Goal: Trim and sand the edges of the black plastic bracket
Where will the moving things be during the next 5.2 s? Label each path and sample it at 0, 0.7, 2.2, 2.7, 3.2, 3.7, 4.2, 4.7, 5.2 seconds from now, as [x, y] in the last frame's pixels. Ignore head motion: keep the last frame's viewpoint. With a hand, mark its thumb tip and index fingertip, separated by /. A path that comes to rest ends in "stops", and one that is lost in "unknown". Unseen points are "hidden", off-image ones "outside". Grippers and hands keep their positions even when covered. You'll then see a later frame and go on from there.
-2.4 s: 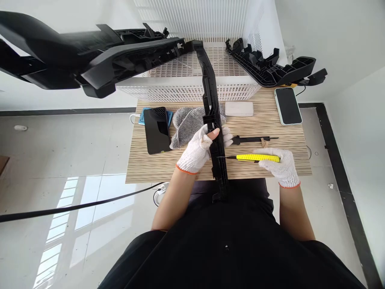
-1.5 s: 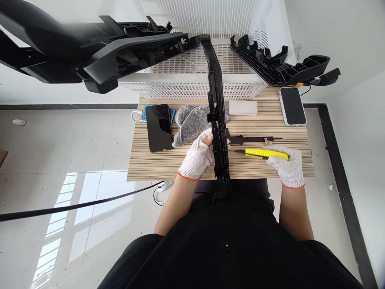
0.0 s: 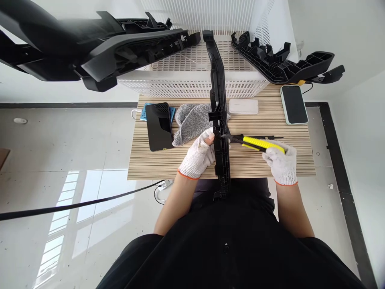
long black plastic bracket: [220, 115] [221, 114] [223, 115] [224, 118] [226, 113] [222, 123] [226, 130] stops
yellow and black utility knife: [255, 143] [255, 133] [252, 144] [253, 141] [251, 141] [261, 121] [262, 100] [265, 100] [259, 101]
left hand: [216, 132]/[220, 131] [216, 132]/[220, 131] [216, 131]/[221, 130] [229, 104]/[235, 102] [226, 81]/[230, 84] [205, 81]/[226, 95] [217, 117]/[231, 116] [215, 116]/[233, 121] [217, 117]/[232, 122]
right hand: [264, 149]/[262, 146] [263, 143]/[262, 140] [263, 146]/[264, 146] [262, 145]/[262, 142] [261, 145]/[262, 143] [276, 127]/[278, 142] [271, 104]/[276, 108] [270, 109]/[270, 106] [266, 110]/[267, 108]

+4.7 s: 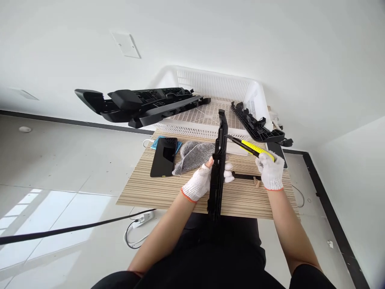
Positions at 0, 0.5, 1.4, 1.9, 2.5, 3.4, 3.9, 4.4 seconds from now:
yellow and black utility knife: [251, 149] [247, 149] [247, 150] [247, 150] [246, 153] [245, 150] [244, 154] [246, 153]

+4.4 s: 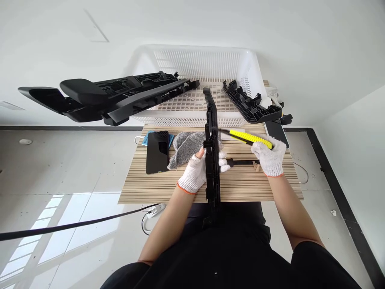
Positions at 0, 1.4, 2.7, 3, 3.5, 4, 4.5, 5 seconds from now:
long black plastic bracket: [212, 154] [210, 154] [210, 147] [210, 153] [214, 158] [211, 158] [205, 156] [204, 156]
yellow and black utility knife: [242, 136] [239, 137] [231, 142] [235, 139] [234, 140] [240, 135] [234, 147] [222, 134]
left hand: [205, 146]/[220, 148] [203, 146]/[217, 149] [202, 144]/[213, 146] [201, 143]/[214, 149] [209, 163]/[217, 160] [218, 167]/[216, 164] [214, 169]/[213, 168] [215, 170]/[212, 171]
right hand: [251, 141]/[250, 136] [247, 135]/[252, 140] [236, 150]/[232, 139] [238, 145]/[237, 136] [234, 147]/[238, 142] [237, 146]/[239, 144] [232, 156]/[237, 151] [224, 140]/[227, 140]

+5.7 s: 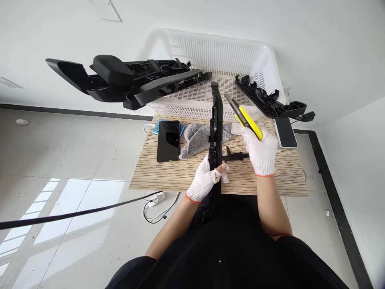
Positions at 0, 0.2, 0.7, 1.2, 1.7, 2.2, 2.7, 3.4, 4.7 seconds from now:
long black plastic bracket: [215, 148] [215, 148] [216, 147] [216, 147] [215, 147] [214, 147] [213, 146] [218, 135] [206, 137]
yellow and black utility knife: [244, 117] [245, 125] [240, 141] [247, 141] [239, 153] [239, 165] [238, 152] [259, 154] [272, 160]
flat white and grey sanding block: [241, 129] [241, 129] [241, 129] [241, 129] [241, 129] [241, 129] [241, 129] [241, 129] [210, 93]
left hand: [228, 162]/[222, 158] [228, 162]/[222, 161] [229, 161]/[222, 157] [227, 162]/[222, 161] [227, 161]/[222, 164] [203, 153]/[223, 163] [202, 159]/[218, 162] [230, 169]/[221, 164] [212, 156]/[210, 155]
right hand: [241, 128]/[240, 131] [243, 136]/[243, 138] [240, 150]/[242, 149] [245, 150]/[246, 151] [240, 159]/[241, 155] [241, 171]/[242, 161] [237, 160]/[239, 151] [263, 161]/[262, 149] [209, 116]/[214, 84]

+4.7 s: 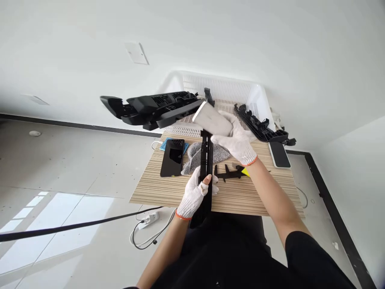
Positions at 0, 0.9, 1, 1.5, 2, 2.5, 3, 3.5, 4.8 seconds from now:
flat white and grey sanding block: [212, 120] [217, 103] [210, 111] [206, 110] [211, 105] [215, 103] [212, 111] [210, 111] [216, 107]
right hand: [211, 138]/[216, 113] [219, 100]/[223, 94] [214, 102]/[217, 96] [212, 105]/[215, 97] [214, 103]/[215, 94] [218, 100]/[219, 95] [218, 101]/[220, 97] [215, 106]/[216, 101] [220, 95]/[225, 106]

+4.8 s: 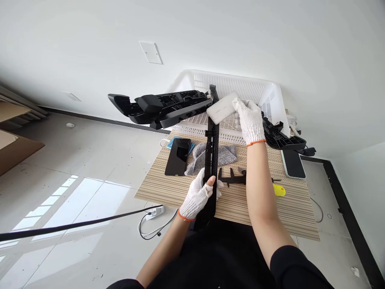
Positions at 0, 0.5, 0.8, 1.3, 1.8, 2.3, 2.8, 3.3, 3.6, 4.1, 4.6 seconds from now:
flat white and grey sanding block: [224, 108] [217, 112] [221, 110] [214, 114] [220, 110] [227, 104] [217, 112] [216, 115] [219, 113] [217, 114] [216, 115]
right hand: [229, 95]/[233, 107] [225, 97]/[231, 110] [226, 98]/[232, 109] [221, 102]/[229, 112] unknown

